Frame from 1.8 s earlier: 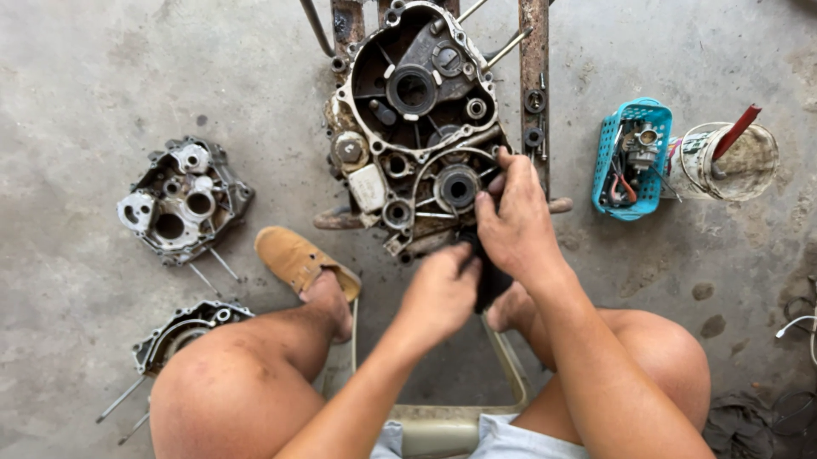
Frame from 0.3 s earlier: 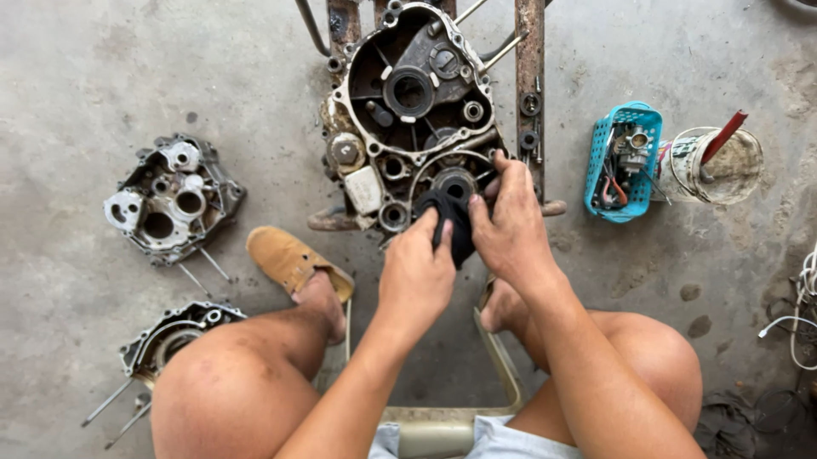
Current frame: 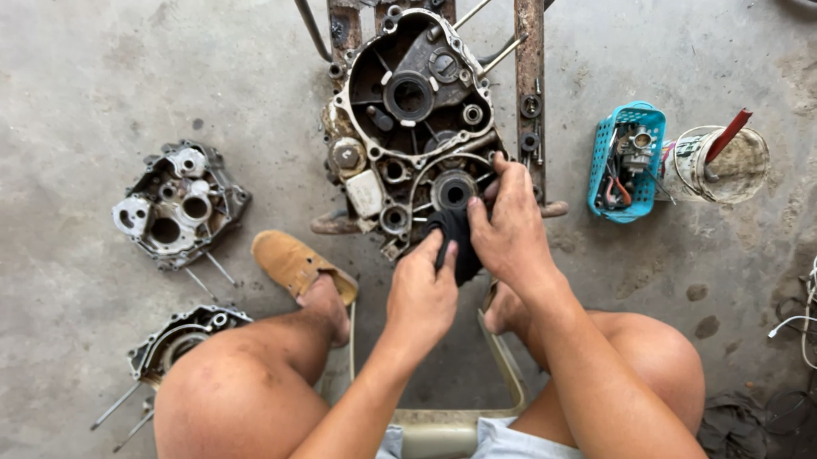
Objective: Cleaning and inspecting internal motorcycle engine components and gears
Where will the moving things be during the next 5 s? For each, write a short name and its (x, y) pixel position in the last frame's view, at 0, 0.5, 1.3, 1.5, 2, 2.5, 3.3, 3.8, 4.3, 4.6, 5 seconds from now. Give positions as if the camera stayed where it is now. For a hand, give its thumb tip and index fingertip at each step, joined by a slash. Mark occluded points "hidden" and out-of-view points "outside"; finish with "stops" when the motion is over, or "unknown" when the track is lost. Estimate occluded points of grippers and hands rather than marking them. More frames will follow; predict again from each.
black cleaning rag: (453, 242) (452, 236) (456, 279) (469, 258) (480, 249) (475, 257) (486, 253) (476, 229) (466, 227) (476, 233) (467, 228)
left hand: (452, 248)/(453, 236) (447, 246)/(447, 230) (429, 289)/(440, 275) (429, 286)/(443, 271) (466, 285)/(464, 261) (458, 260)/(456, 248) (465, 268)/(461, 262) (435, 234)/(430, 184) stops
right hand: (475, 207)/(494, 162) (472, 205)/(494, 158) (455, 294)/(448, 267) (479, 245)/(470, 233) (487, 243)/(474, 220) (468, 243)/(476, 228) (478, 231)/(492, 225) (467, 231)/(471, 222) (461, 231)/(465, 221) (470, 232)/(475, 226) (461, 224)/(470, 222)

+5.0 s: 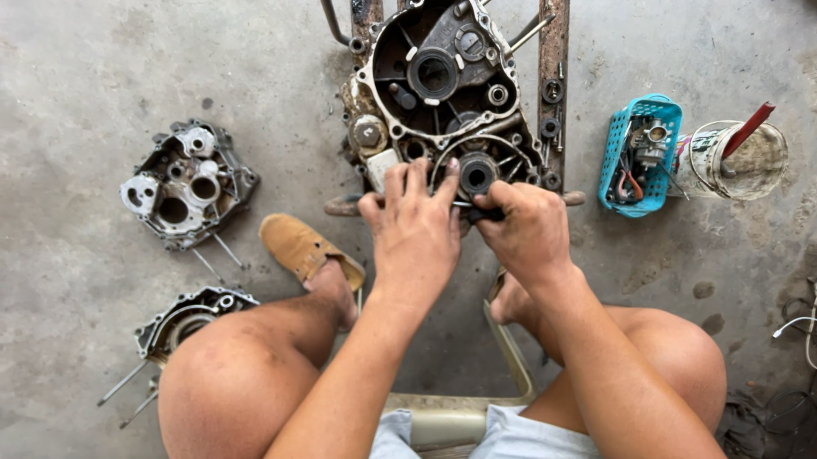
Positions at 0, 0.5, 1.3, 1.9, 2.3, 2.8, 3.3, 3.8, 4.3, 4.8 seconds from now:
black cleaning rag: (483, 214) (483, 236) (483, 226) (487, 210) (486, 210) (485, 215) (488, 213) (496, 213) (500, 209) (493, 211)
left hand: (453, 219)/(455, 169) (453, 213)/(450, 168) (436, 196)/(445, 155) (443, 207)/(446, 156) (444, 206)/(446, 157) (444, 206)/(448, 159) (445, 207)/(445, 160) (447, 208)/(448, 160) (448, 206)/(449, 160) (467, 204)/(445, 165)
right hand: (477, 210)/(487, 208) (484, 216)/(493, 216) (487, 204)/(494, 203) (484, 191)/(495, 183) (479, 215)/(478, 203) (481, 210)/(484, 209) (484, 212)/(488, 210) (489, 211)/(494, 198) (500, 198)/(508, 186) (495, 195)/(500, 185)

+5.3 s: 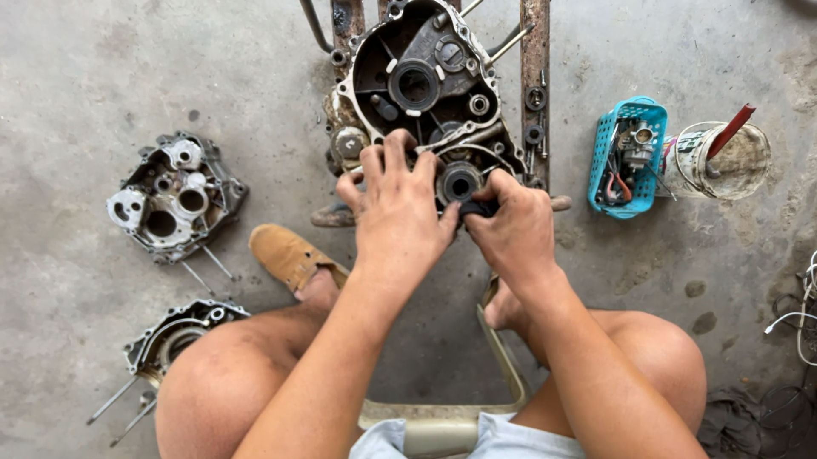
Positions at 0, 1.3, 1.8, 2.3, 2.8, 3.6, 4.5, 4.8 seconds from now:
black cleaning rag: (476, 210) (476, 204) (471, 204) (462, 187) (476, 195) (485, 210) (465, 207) (462, 190)
right hand: (471, 216)/(481, 204) (481, 195)/(477, 188) (480, 193)/(473, 184) (471, 176)/(465, 170) (486, 182)/(481, 178) (482, 198)/(480, 190) (460, 195)/(468, 195) (465, 183)/(470, 183)

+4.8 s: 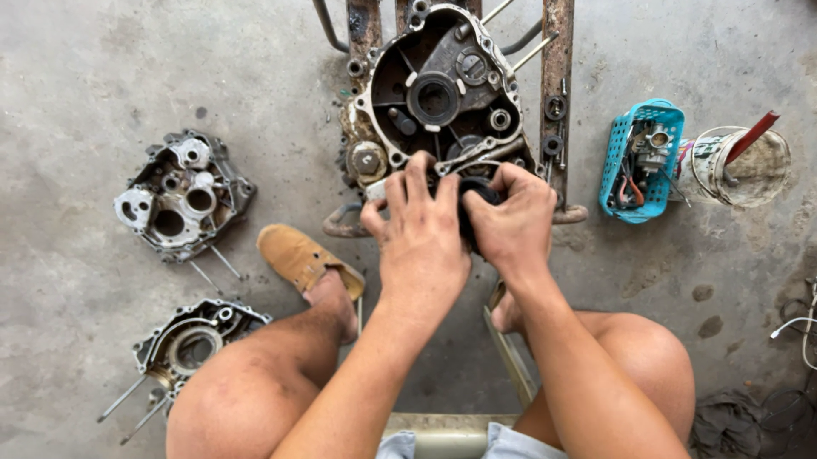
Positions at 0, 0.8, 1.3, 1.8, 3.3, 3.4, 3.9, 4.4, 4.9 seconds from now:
black cleaning rag: (474, 204) (513, 225) (505, 225) (495, 209) (508, 218) (501, 219) (557, 217) (554, 251) (563, 212)
left hand: (447, 232)/(451, 184) (463, 240)/(450, 183) (460, 239)/(449, 184) (461, 237)/(450, 182) (481, 168)/(482, 210) (471, 159)/(468, 213) (503, 205)/(502, 206) (550, 237)/(564, 231) (464, 208)/(453, 179)
right hand: (477, 197)/(482, 198) (512, 215)/(512, 205) (504, 218)/(508, 209) (491, 193)/(498, 194) (522, 212)/(527, 198) (522, 224)/(527, 234) (641, 195)/(616, 213) (589, 191)/(591, 214) (574, 190)/(578, 171)

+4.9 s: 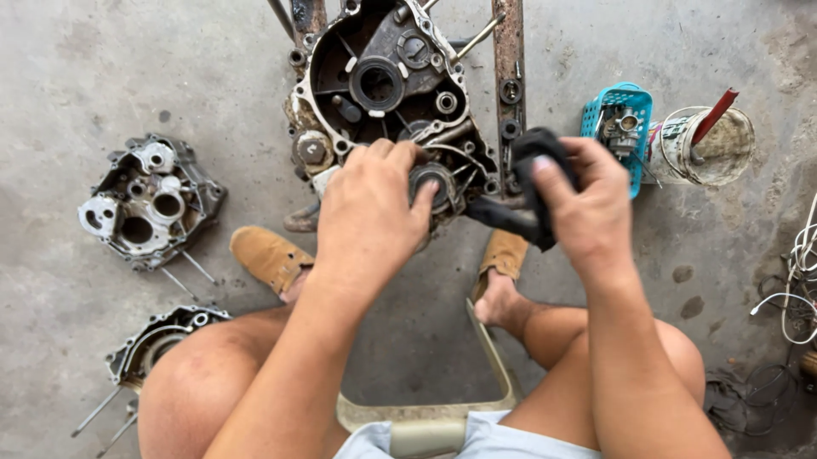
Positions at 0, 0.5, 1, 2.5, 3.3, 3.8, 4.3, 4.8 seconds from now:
black cleaning rag: (531, 189) (467, 188) (469, 191) (436, 168) (435, 184) (428, 190) (469, 180) (483, 197)
left hand: (428, 189)/(417, 161) (422, 223)/(419, 153) (421, 223)/(416, 147) (425, 226)/(409, 155) (428, 225)/(412, 147) (424, 226)/(399, 132) (432, 231)/(389, 112) (430, 230)/(397, 120)
right hand: (539, 166)/(542, 147) (463, 195)/(463, 176) (467, 199)/(469, 188) (446, 162)/(448, 163) (446, 165)/(442, 171) (426, 165)/(420, 175) (478, 193)/(476, 180) (461, 227)/(479, 181)

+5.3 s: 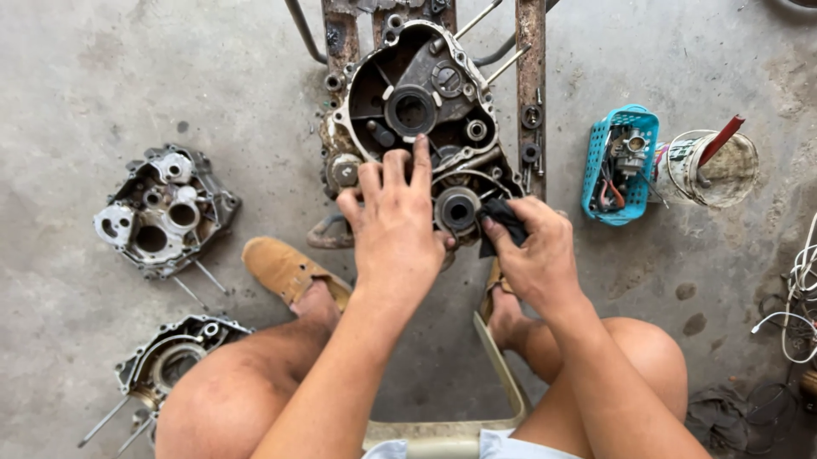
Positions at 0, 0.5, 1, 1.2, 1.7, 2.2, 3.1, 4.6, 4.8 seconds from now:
black cleaning rag: (500, 222) (514, 220) (501, 220) (492, 207) (503, 223) (476, 227) (463, 224) (451, 187) (474, 215)
left hand: (446, 249)/(419, 141) (446, 248)/(419, 138) (446, 248)/(420, 136) (446, 246)/(418, 135) (446, 246)/(419, 136) (435, 250)/(422, 139) (428, 247)/(421, 146) (446, 230)/(429, 162) (426, 238)/(430, 160)
right hand: (487, 223)/(493, 215) (507, 218)/(506, 218) (496, 227)/(496, 217) (506, 221)/(491, 212) (488, 226)/(492, 215) (477, 244)/(477, 233) (456, 239)/(463, 236) (444, 195)/(459, 197) (469, 231)/(483, 227)

